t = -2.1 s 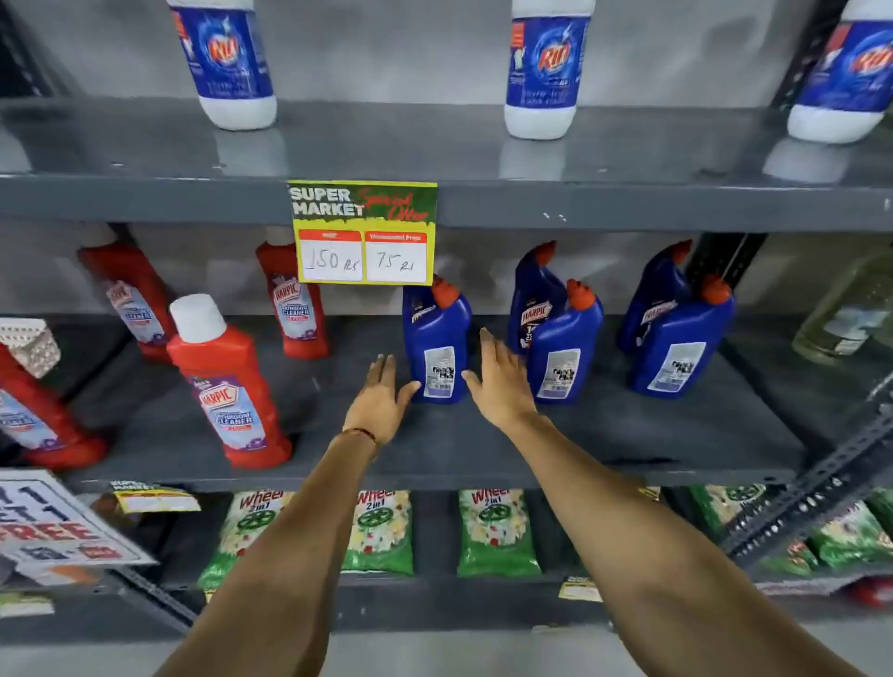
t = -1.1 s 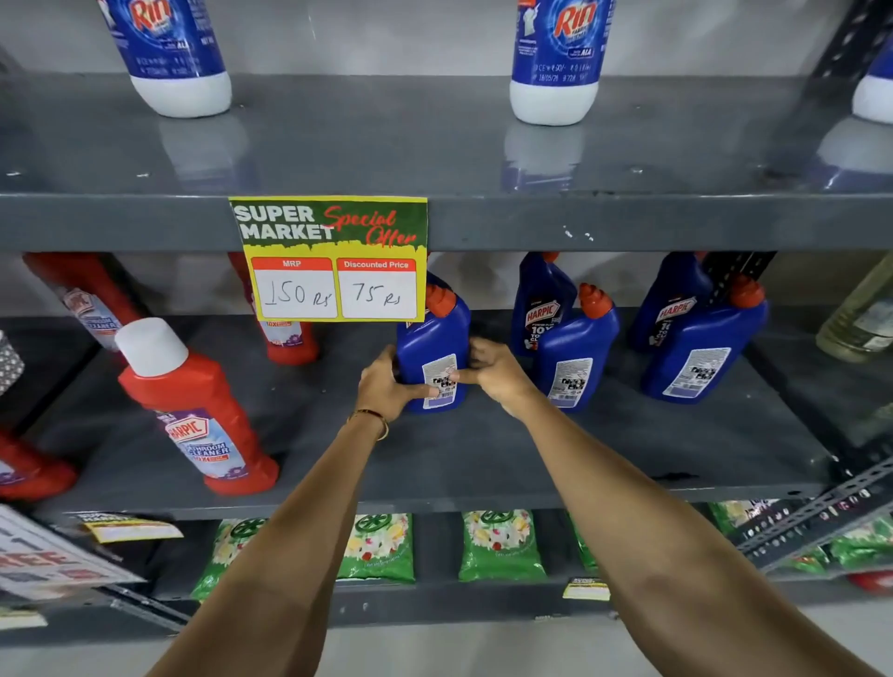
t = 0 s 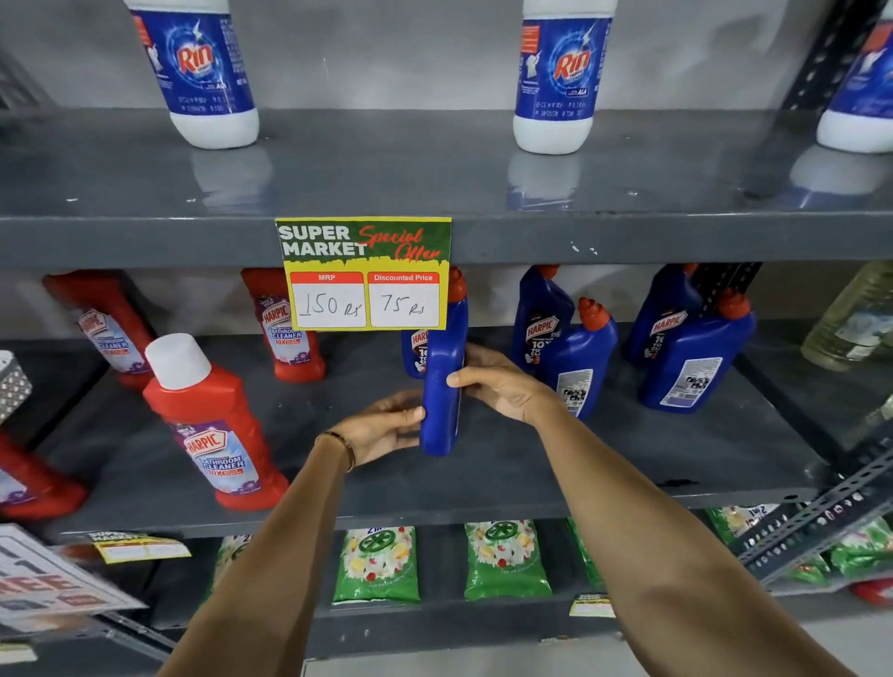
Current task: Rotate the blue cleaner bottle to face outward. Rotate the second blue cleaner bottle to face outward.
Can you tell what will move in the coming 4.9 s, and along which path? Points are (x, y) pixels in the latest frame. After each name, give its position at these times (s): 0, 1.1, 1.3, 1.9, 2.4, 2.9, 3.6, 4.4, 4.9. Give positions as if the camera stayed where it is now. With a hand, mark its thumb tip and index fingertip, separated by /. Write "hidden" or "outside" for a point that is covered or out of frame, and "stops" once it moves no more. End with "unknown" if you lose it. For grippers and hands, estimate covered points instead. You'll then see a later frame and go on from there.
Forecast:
blue Harpic bottle with red cap: (444, 370) (428, 383) stops
blue Harpic bottle with red cap: (578, 363) (578, 363) (578, 363) (578, 363) (578, 363) (573, 363) (604, 353) (592, 353) (574, 367)
left hand: (432, 417)/(441, 399) (448, 423)/(403, 401) (448, 425)/(403, 404) (477, 448)/(450, 451) (554, 411)/(515, 384) (569, 411)/(545, 382) (586, 399)/(567, 379) (598, 408)/(566, 377) (597, 418)/(540, 384)
right hand: (444, 385)/(431, 354) (451, 392)/(439, 353) (451, 396)/(442, 359) (510, 421)/(529, 398) (584, 403)/(607, 382) (588, 399)/(581, 373) (588, 376)/(588, 337) (619, 346)/(596, 326) (603, 363)/(586, 340)

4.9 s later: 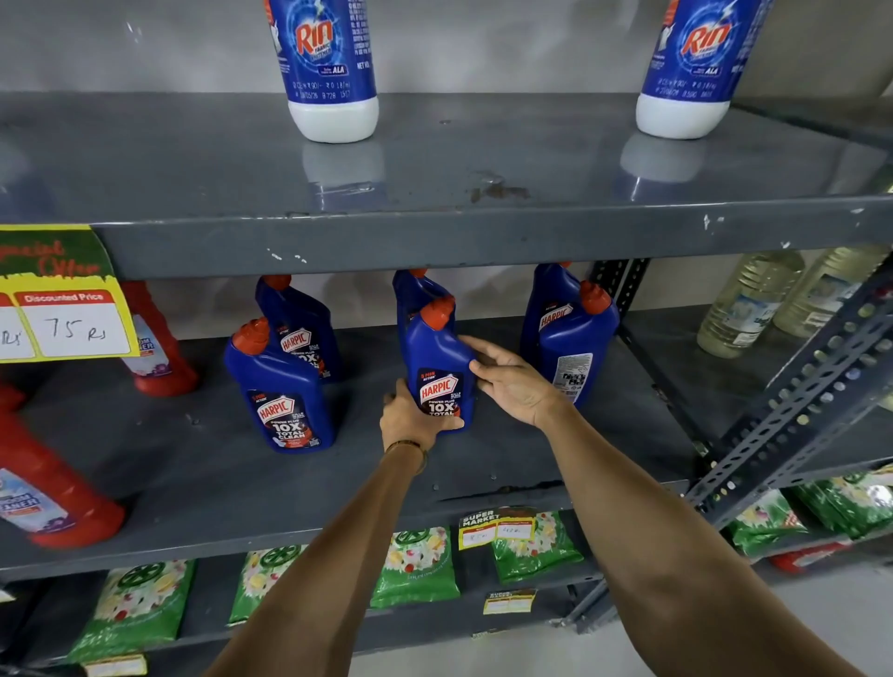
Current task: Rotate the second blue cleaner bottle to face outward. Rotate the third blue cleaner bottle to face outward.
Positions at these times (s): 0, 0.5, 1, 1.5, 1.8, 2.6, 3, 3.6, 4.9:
blue Harpic bottle with red cap: (575, 349) (575, 349) (575, 349) (575, 349) (569, 351) (602, 347) (609, 348) (582, 350) (592, 369)
left hand: (466, 422)/(416, 388) (452, 429)/(409, 419) (507, 442)/(477, 441) (562, 394)/(517, 363) (565, 396)/(540, 363) (583, 381)/(565, 365) (599, 393)/(597, 378) (588, 394)/(549, 378) (582, 417)/(564, 414)
right hand: (467, 365)/(456, 340) (475, 376)/(475, 355) (567, 392)/(568, 396) (583, 377)/(589, 355) (582, 378)/(583, 355) (588, 362)/(584, 335) (622, 348)/(593, 332) (613, 350)/(599, 330) (611, 406)/(608, 390)

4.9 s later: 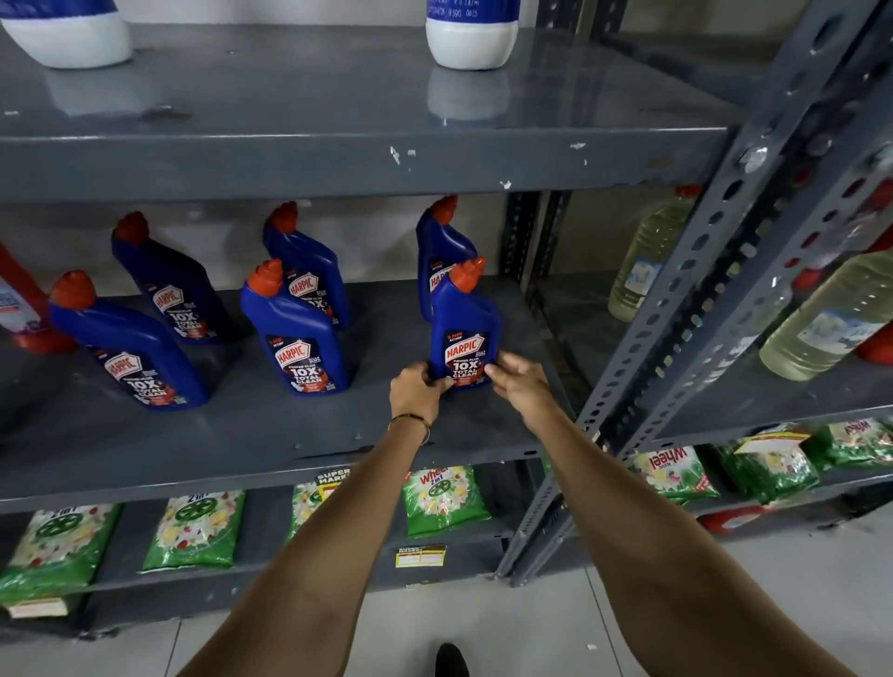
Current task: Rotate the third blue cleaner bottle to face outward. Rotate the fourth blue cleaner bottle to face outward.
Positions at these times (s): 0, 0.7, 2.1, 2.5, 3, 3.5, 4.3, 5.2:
blue Harpic bottle with red cap: (294, 334) (294, 334) (294, 334) (294, 334) (301, 334) (293, 358) (281, 391) (285, 391)
blue Harpic bottle with red cap: (463, 331) (475, 370) stops
left hand: (452, 379)/(438, 376) (461, 423)/(443, 412) (317, 433)/(310, 420) (265, 399)/(247, 378) (289, 389)/(286, 370) (280, 404)/(274, 391) (262, 440)/(259, 417) (112, 476)/(120, 451)
right hand: (485, 369)/(492, 354) (496, 411)/(499, 395) (433, 453)/(449, 444) (339, 405)/(362, 391) (328, 378)/(341, 357) (323, 400)/(337, 376) (311, 432)/(318, 412) (238, 480)/(274, 469)

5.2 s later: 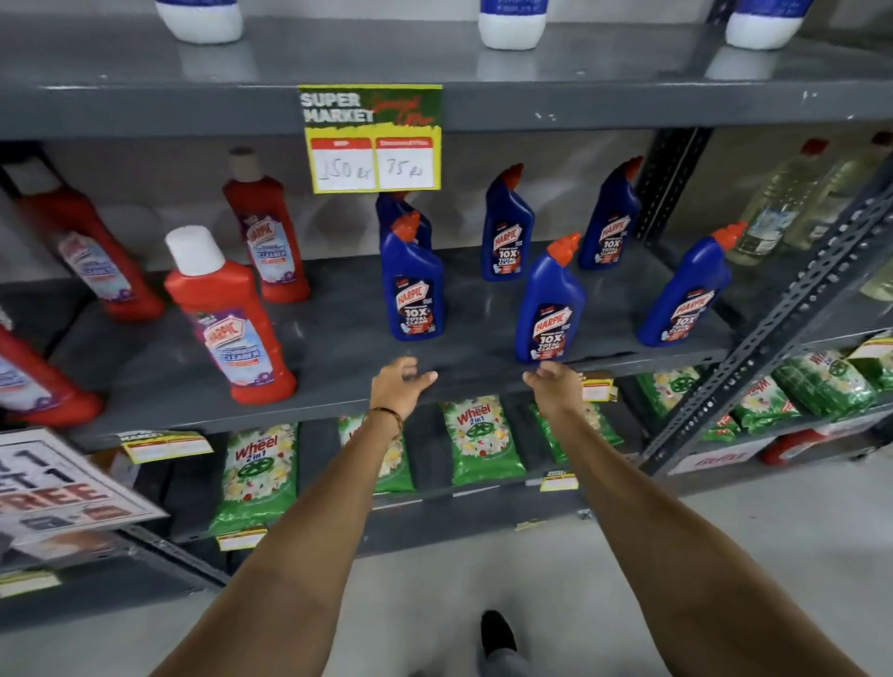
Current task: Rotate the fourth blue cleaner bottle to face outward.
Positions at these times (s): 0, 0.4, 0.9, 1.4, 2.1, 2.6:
blue Harpic bottle with red cap: (413, 283) (413, 283) (411, 284) (413, 288) (418, 315) (417, 320)
left hand: (437, 372)/(416, 362) (392, 359)/(372, 353) (396, 326)/(373, 316) (399, 330)/(389, 321) (400, 355)/(390, 347) (400, 361)/(389, 351)
right hand: (525, 374)/(536, 370) (445, 353)/(461, 348) (438, 323)/(442, 307) (434, 323)/(441, 314) (440, 353)/(444, 345) (441, 355)/(445, 346)

